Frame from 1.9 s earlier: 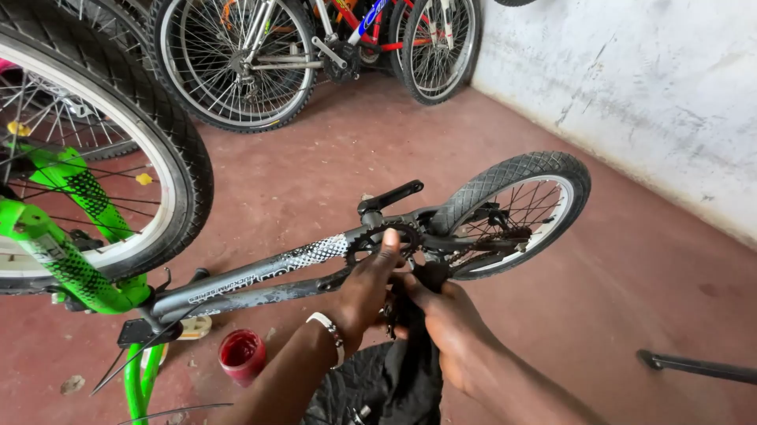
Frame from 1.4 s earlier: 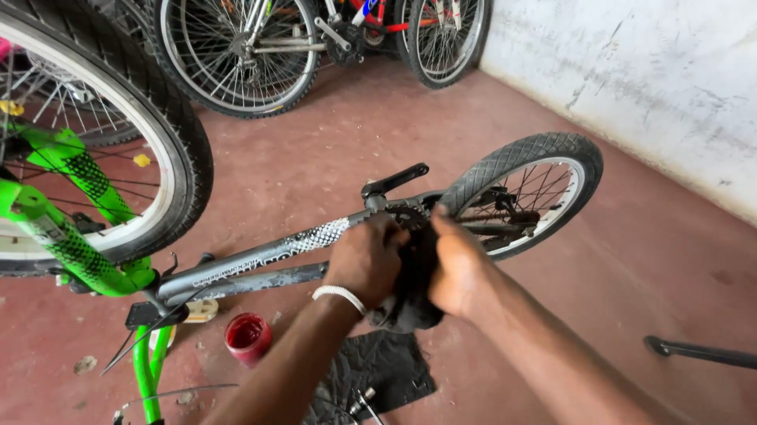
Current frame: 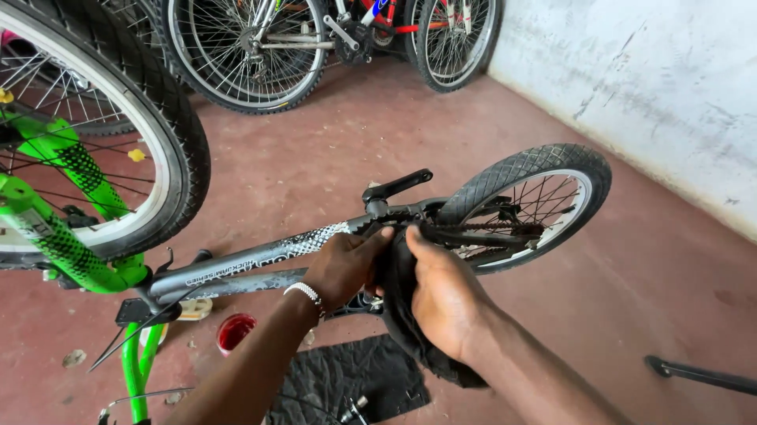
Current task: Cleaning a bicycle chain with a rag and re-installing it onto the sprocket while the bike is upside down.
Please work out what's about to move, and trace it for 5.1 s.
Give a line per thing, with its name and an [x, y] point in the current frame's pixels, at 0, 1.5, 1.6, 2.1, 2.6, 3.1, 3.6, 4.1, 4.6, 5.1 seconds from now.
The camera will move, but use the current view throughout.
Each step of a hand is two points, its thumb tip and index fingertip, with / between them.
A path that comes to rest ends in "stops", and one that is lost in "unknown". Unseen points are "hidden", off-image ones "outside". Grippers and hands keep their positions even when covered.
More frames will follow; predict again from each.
dark cleaning rag: [402, 305] [407, 320] [415, 311] [362, 334] [379, 217] [378, 280] [385, 322] [374, 307] [383, 312] [366, 310]
bicycle chain: [376, 295] [424, 239] [432, 239] [421, 224] [437, 225] [399, 231] [411, 238] [401, 241] hidden hidden
left hand: [388, 231]/[376, 283] [402, 252]/[401, 256] [403, 255]/[406, 254] [379, 197]/[359, 231] [346, 189]/[375, 225] [379, 202]/[376, 207] [392, 257]/[389, 266] [378, 248]/[376, 270] [384, 231]/[371, 287] [382, 233]/[372, 244]
right hand: [409, 229]/[380, 244] [436, 210]/[464, 242] [441, 205]/[468, 232] [374, 238]/[385, 237] [358, 236]/[388, 214] [430, 207]/[419, 232] [434, 232]/[407, 246] [453, 208]/[438, 215] [396, 209]/[410, 228] [411, 204]/[423, 228]

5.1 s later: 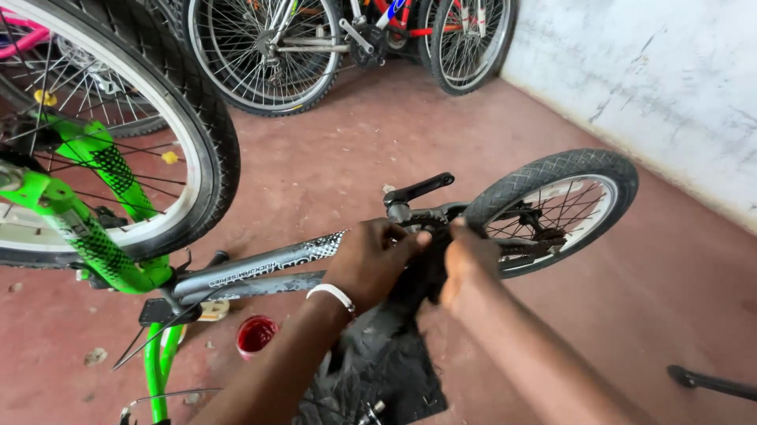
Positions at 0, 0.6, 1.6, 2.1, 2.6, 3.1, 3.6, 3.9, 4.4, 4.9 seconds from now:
dark cleaning rag: [400, 316] [404, 321] [560, 258] [588, 372] [549, 340] [485, 363] [470, 304] [461, 336] [410, 288] [444, 309]
bicycle chain: hidden hidden [469, 270] [492, 280] [495, 267] [408, 317] [433, 284] [457, 234] [443, 150] [408, 235]
left hand: [427, 240]/[412, 250] [412, 260]/[426, 271] [540, 286]/[559, 267] [592, 324]/[599, 308] [493, 262]/[521, 238] [469, 209]/[451, 180] [487, 207]/[481, 162] [484, 182]/[446, 151] [446, 138]/[430, 125] [428, 147]/[404, 128]
right hand: [447, 210]/[456, 234] [434, 224]/[441, 244] [577, 226]/[570, 227] [539, 278]/[531, 275] [501, 295]/[493, 259] [438, 309]/[450, 219] [441, 249]/[483, 156] [435, 247]/[448, 222] [451, 190]/[433, 169] [415, 270]/[429, 229]

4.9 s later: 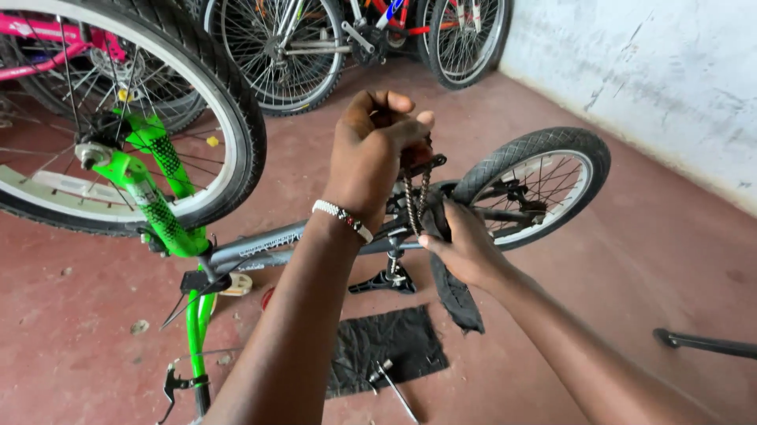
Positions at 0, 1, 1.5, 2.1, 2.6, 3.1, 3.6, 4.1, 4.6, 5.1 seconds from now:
dark cleaning rag: [450, 269] [457, 220] [452, 256] [498, 252] [453, 240] [440, 261] [465, 190] [462, 235] [448, 184] [469, 305]
bicycle chain: [416, 201] hidden hidden [411, 238] [426, 238] [424, 241] [421, 244] [417, 247] [442, 214] [479, 245]
left hand: [428, 121]/[410, 109] [419, 100]/[436, 99] [456, 99]/[475, 135] [426, 175]/[424, 155] [429, 214]/[420, 217] [478, 152]/[478, 182] [467, 138]/[464, 177] [439, 205]/[399, 284] [460, 235]/[450, 244] [484, 163]/[487, 199]
right hand: [423, 237]/[434, 203] [455, 149]/[476, 129] [502, 138]/[477, 152] [483, 166]/[481, 172] [440, 206]/[436, 173] [450, 198]/[446, 187] [461, 156]/[454, 168] [473, 217]/[470, 201] [470, 182]/[450, 158] [470, 264]/[482, 252]

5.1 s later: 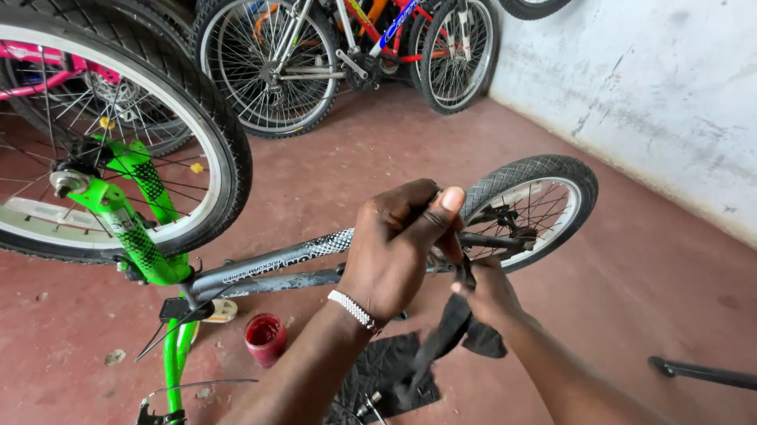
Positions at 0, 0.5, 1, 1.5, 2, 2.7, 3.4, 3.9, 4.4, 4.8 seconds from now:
dark cleaning rag: [455, 328] [434, 320] [410, 295] [416, 358] [487, 312] [411, 273] [405, 310] [428, 269] [434, 324] [416, 288]
bicycle chain: [461, 269] [458, 264] [446, 337] [428, 356] [427, 360] [424, 319] [417, 298] [432, 319] [429, 292] [425, 278]
left hand: [459, 195]/[463, 230] [467, 189]/[458, 240] [485, 394]/outside [444, 414]/outside [416, 394]/[433, 413] [418, 396]/[418, 389] [410, 379]/[412, 390] [426, 371]/[414, 377] [408, 347]/[416, 368] [422, 344]/[421, 358]
right hand: [456, 286]/[467, 273] [448, 278]/[461, 274] [435, 255]/[421, 264] [434, 308]/[432, 314] [538, 290]/[515, 291] [421, 276]/[419, 281] [410, 305]/[403, 319] [435, 258]/[429, 260] [428, 328]/[414, 341] [418, 274]/[419, 291]

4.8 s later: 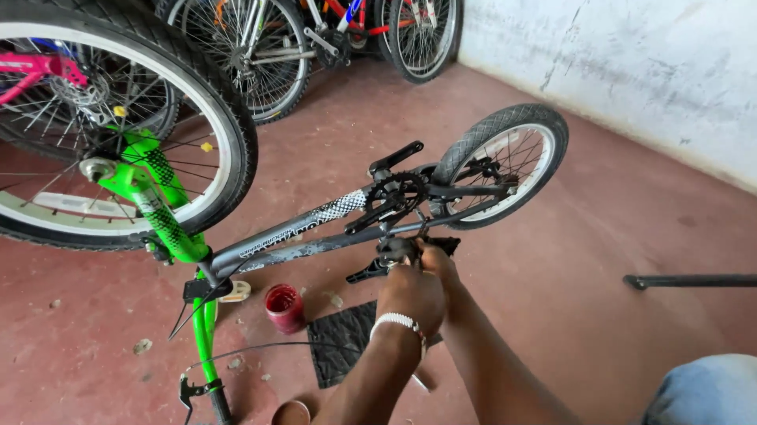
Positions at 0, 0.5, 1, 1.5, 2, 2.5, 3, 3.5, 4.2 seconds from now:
dark cleaning rag: [414, 249] [438, 225] [414, 262] [423, 276] [401, 276] [422, 264] [438, 253] [438, 295] [437, 307]
bicycle chain: [422, 234] [421, 254] [390, 258] [389, 258] [422, 231] [424, 228] [404, 239] [388, 242] [393, 242]
left hand: [427, 281]/[428, 298] [396, 267]/[416, 281] [364, 269]/[379, 275] [353, 252]/[380, 277] [388, 268]/[397, 279] [403, 261]/[421, 261] [377, 262]/[401, 268] [417, 256]/[433, 264] [400, 261]/[408, 253]
right hand: [415, 235]/[417, 252] [435, 226]/[426, 228] [395, 275]/[411, 275] [413, 228]/[416, 255] [404, 271]/[404, 274] [414, 276]/[428, 280] [459, 239]/[450, 243] [437, 258]/[455, 283] [426, 288]/[460, 301]

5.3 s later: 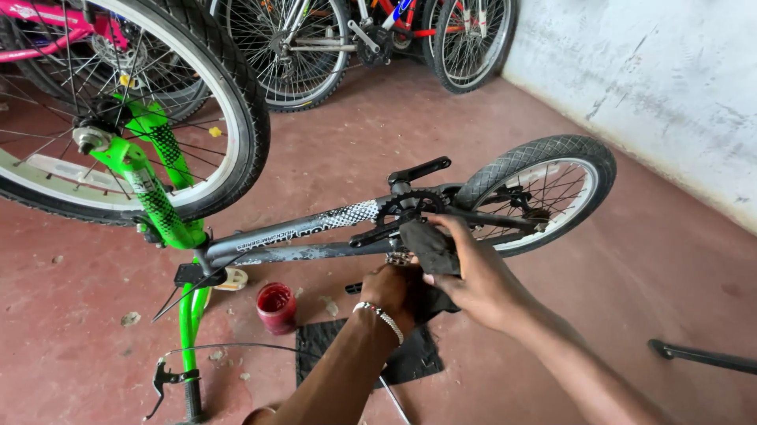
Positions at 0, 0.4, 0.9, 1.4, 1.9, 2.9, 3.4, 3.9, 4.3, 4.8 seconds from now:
dark cleaning rag: [431, 260] [432, 294] [539, 277] [453, 276] [445, 281] [432, 237] [406, 277] [429, 251] [406, 311] [427, 258]
bicycle chain: [402, 259] [411, 249] [425, 279] [461, 307] [455, 238] [421, 240] [425, 245] [425, 241] [417, 279] [420, 252]
left hand: [406, 269]/[414, 263] [394, 279]/[411, 277] [422, 355]/[416, 349] [486, 380]/[477, 364] [422, 298]/[407, 303] [390, 252]/[392, 271] [390, 252]/[390, 263] [390, 261]/[375, 284] [381, 241]/[383, 257] [385, 261]/[368, 285]
right hand: [426, 282]/[432, 238] [431, 296]/[429, 284] [537, 264]/[523, 274] [447, 250]/[442, 257] [465, 258]/[443, 268] [465, 242]/[424, 244] [432, 240]/[412, 244] [459, 208]/[436, 208] [452, 267]/[419, 273] [467, 252]/[455, 245]

